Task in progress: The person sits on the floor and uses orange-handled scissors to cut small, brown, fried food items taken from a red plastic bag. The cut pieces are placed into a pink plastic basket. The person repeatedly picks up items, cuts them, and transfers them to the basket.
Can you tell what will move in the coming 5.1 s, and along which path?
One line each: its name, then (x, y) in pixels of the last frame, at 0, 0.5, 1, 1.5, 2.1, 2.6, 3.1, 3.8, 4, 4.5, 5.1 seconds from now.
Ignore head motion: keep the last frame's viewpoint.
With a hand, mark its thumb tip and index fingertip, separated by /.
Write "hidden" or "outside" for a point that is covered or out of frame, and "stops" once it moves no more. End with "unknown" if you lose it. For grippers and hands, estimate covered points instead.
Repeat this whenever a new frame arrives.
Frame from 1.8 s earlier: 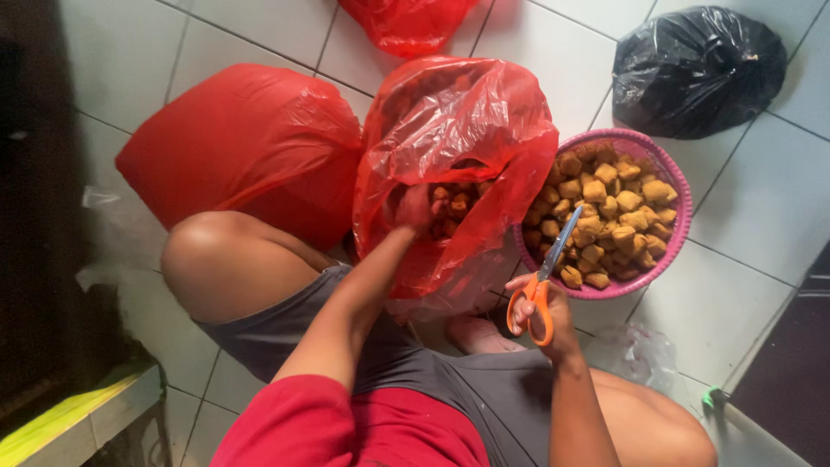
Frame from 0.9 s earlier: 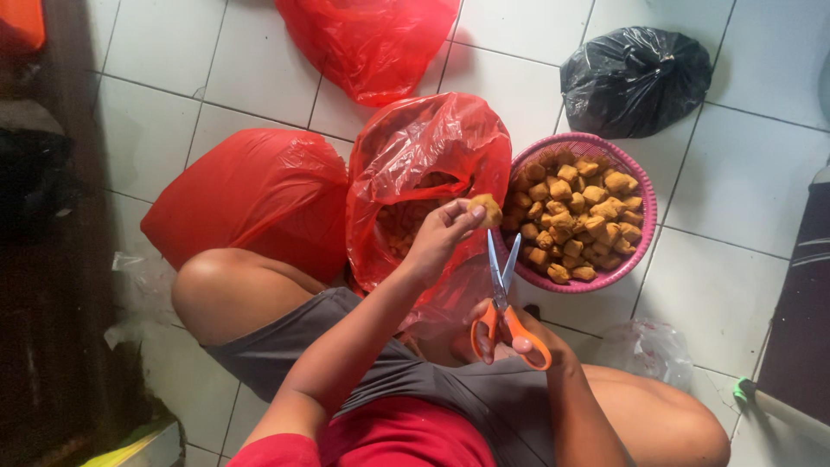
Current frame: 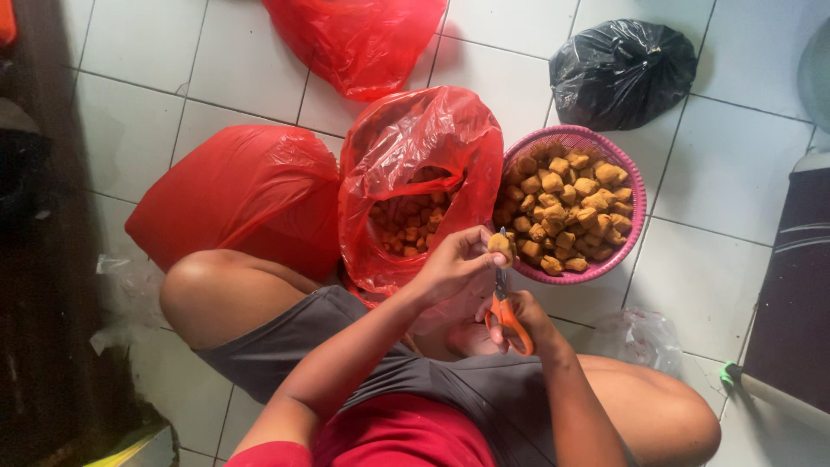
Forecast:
orange-handled scissors: (501, 296) (504, 288) (503, 280) (522, 284) (534, 269) (516, 264) (491, 279) (502, 294) (502, 296) (501, 284) (503, 273)
brown fried tofu puff: hidden hidden hidden hidden hidden hidden (470, 213) (496, 239) (500, 243) (503, 252) (496, 235)
left hand: (502, 256)/(500, 252) (501, 255)/(506, 247) (483, 237)/(494, 238) (534, 224)/(526, 200) (428, 208)/(417, 195) (435, 203)/(429, 201) (459, 215)/(472, 213) (494, 240)/(507, 241) (497, 246)/(508, 248) (501, 262)/(513, 252) (488, 239)/(499, 231)
right hand: (490, 330)/(484, 318) (499, 321)/(487, 309) (492, 311)/(485, 304) (518, 322)/(497, 308) (526, 308)/(506, 291) (506, 293)/(490, 286) (502, 312)/(468, 306) (522, 335)/(473, 316) (497, 316)/(476, 320) (501, 286)/(489, 301) (489, 304)/(485, 292)

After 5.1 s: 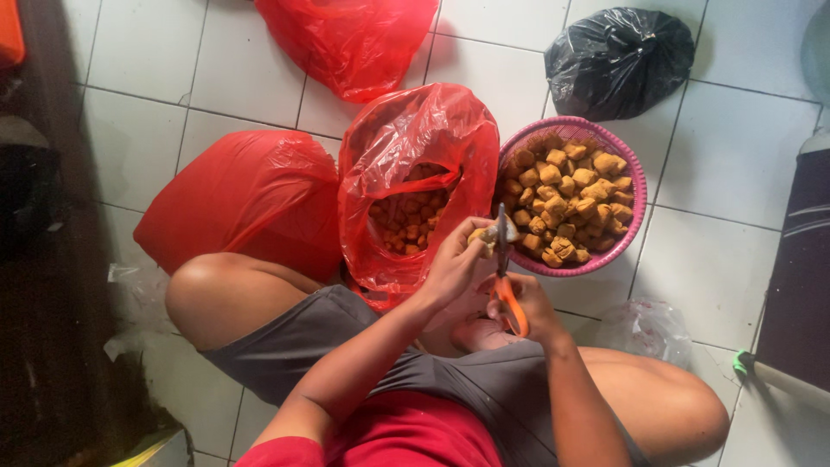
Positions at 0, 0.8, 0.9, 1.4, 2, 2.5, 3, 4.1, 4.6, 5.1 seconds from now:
orange-handled scissors: (502, 271) (515, 270) (510, 272) (504, 275) (502, 275) (490, 287) (494, 281) (494, 277) (494, 271) (507, 258)
brown fried tofu puff: hidden hidden hidden hidden hidden (487, 209) (494, 213) (481, 241) (480, 232) (467, 211)
left hand: (485, 238)/(496, 229) (407, 221)/(401, 216) (415, 235)/(404, 216) (417, 269)/(409, 250) (423, 212)/(418, 220) (472, 189)/(498, 208) (486, 218)/(499, 215) (479, 247)/(491, 242) (468, 225)/(497, 234) (472, 210)/(478, 208)
right hand: (489, 302)/(485, 291) (498, 310)/(490, 297) (494, 310)/(487, 297) (491, 311)/(483, 299) (495, 312)/(479, 299) (502, 329)/(468, 313) (501, 305)/(475, 306) (481, 308)/(484, 300) (488, 295)/(479, 289) (493, 289)/(486, 283)

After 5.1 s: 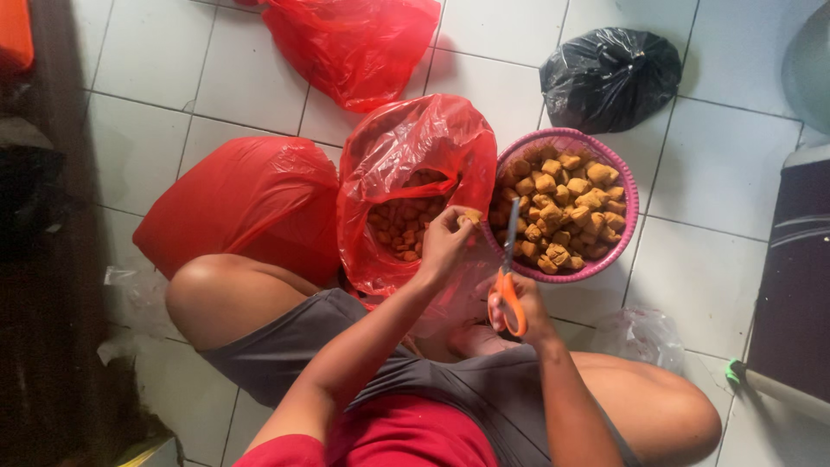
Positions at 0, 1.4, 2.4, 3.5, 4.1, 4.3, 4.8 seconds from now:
orange-handled scissors: (506, 267) (560, 243) (495, 293) (499, 286) (500, 279) (499, 276) (518, 262)
brown fried tofu puff: hidden hidden (473, 207) (490, 239) (483, 229) (482, 220) (476, 217)
left hand: (471, 220)/(477, 218) (423, 247)/(416, 224) (471, 212)/(478, 197) (492, 246)/(494, 230) (474, 238)/(478, 225) (481, 233)/(473, 222) (473, 237)/(469, 225)
right hand: (492, 297)/(485, 292) (514, 270)/(545, 231) (525, 340)/(470, 304) (499, 328)/(486, 296) (498, 325)/(487, 293) (496, 319)/(488, 289) (512, 296)/(504, 273)

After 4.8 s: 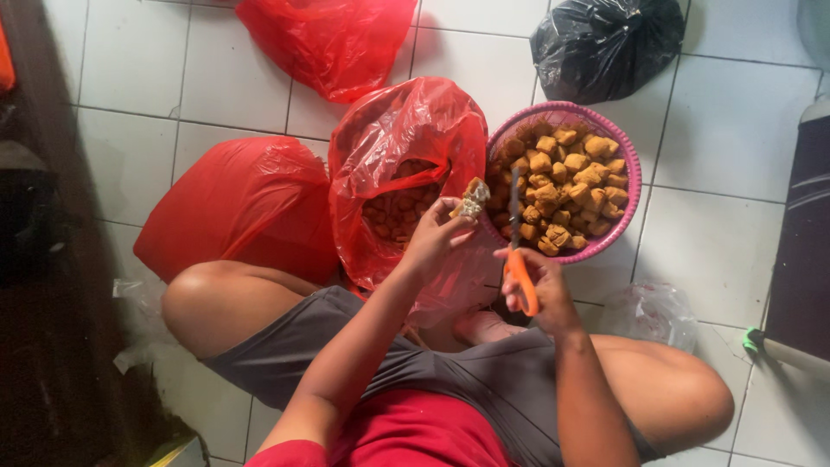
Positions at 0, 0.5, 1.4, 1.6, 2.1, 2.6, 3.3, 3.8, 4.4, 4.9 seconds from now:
orange-handled scissors: (515, 244) (594, 227) (580, 217) (577, 222) (565, 220) (495, 272) (502, 276) (507, 269) (507, 265) (503, 249)
brown fried tofu puff: (471, 200) (530, 210) hidden hidden hidden hidden hidden hidden hidden hidden
brown fried tofu puff: hidden hidden hidden hidden hidden (473, 187) (493, 226) (498, 237) (493, 229) (486, 206)
left hand: (469, 221)/(464, 208) (527, 206)/(519, 181) (420, 238)/(420, 231) (415, 235)/(415, 230) (421, 231)/(411, 223) (455, 182)/(481, 178) (481, 216)/(509, 223) (487, 232)/(521, 227) (501, 234)/(498, 212) (478, 206)/(481, 203)
right hand: (511, 279)/(501, 256) (572, 254)/(570, 231) (559, 244)/(558, 222) (555, 246)/(554, 224) (544, 251)/(542, 228) (522, 319)/(473, 288) (527, 316)/(480, 283) (496, 307)/(492, 287) (504, 300)/(489, 272) (495, 280)/(494, 271)

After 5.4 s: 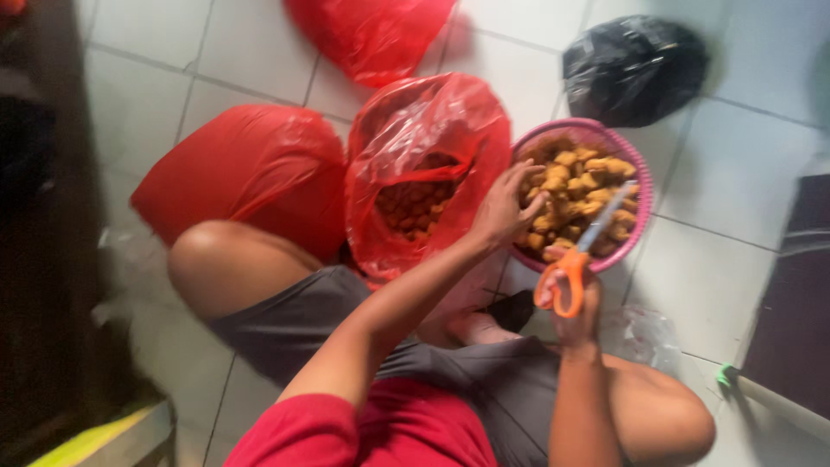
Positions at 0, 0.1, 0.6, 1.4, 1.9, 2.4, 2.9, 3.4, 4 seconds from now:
orange-handled scissors: (582, 248) (591, 251) (567, 243) (559, 243) (558, 247) (544, 250) (541, 272) stops
brown fried tofu puff: hidden hidden hidden hidden hidden (495, 190) (546, 190) (552, 228) (558, 231)
left hand: (540, 199)/(532, 172) (487, 193)/(485, 180) (426, 213)/(423, 213) (431, 218)/(420, 209) (404, 205)/(402, 199) (483, 185)/(494, 186) (536, 187)/(541, 200) (545, 226)/(543, 238) (565, 250)/(558, 239)
right hand: (557, 268)/(551, 251) (564, 270)/(559, 252) (543, 260)/(539, 246) (538, 264)/(534, 250) (536, 266)/(532, 253) (534, 282)/(516, 264) (559, 319)/(509, 290) (523, 304)/(515, 301) (514, 289)/(514, 279)

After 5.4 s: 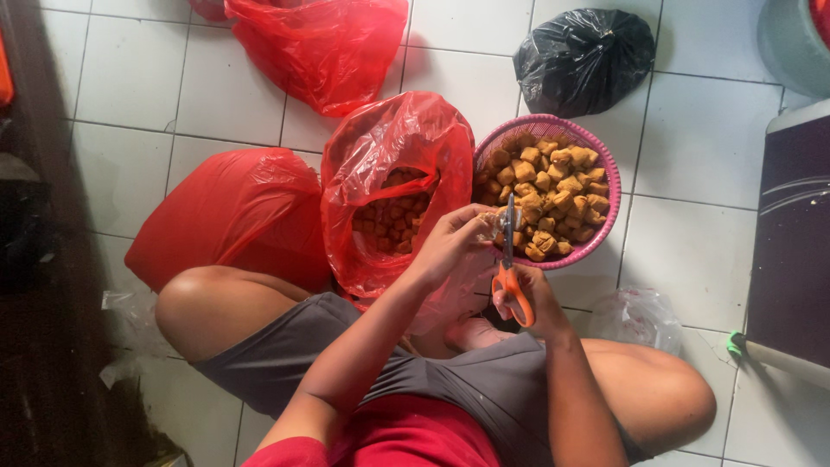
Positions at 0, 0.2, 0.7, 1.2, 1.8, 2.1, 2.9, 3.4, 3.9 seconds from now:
orange-handled scissors: (507, 261) (507, 261) (533, 248) (558, 234) (551, 244) (515, 239) (494, 250) (509, 270) (511, 262)
brown fried tofu puff: (502, 219) (491, 222) (497, 237) (505, 236) hidden hidden hidden hidden hidden
brown fried tofu puff: hidden hidden hidden hidden hidden hidden (442, 194) (505, 198) (518, 215)
left hand: (485, 220)/(501, 217) (495, 222)/(502, 219) (500, 237)/(501, 225) (502, 230)/(508, 228) (425, 198)/(434, 201) (399, 233)/(389, 213) (443, 195)/(446, 192) (500, 198)/(505, 176) (515, 219)/(521, 195)
right hand: (494, 295)/(489, 278) (492, 296)/(489, 283) (507, 265)/(507, 252) (531, 243)/(526, 241) (520, 255)/(518, 249) (488, 258)/(490, 248) (497, 286)/(472, 266) (529, 308)/(488, 290) (502, 303)/(489, 284)

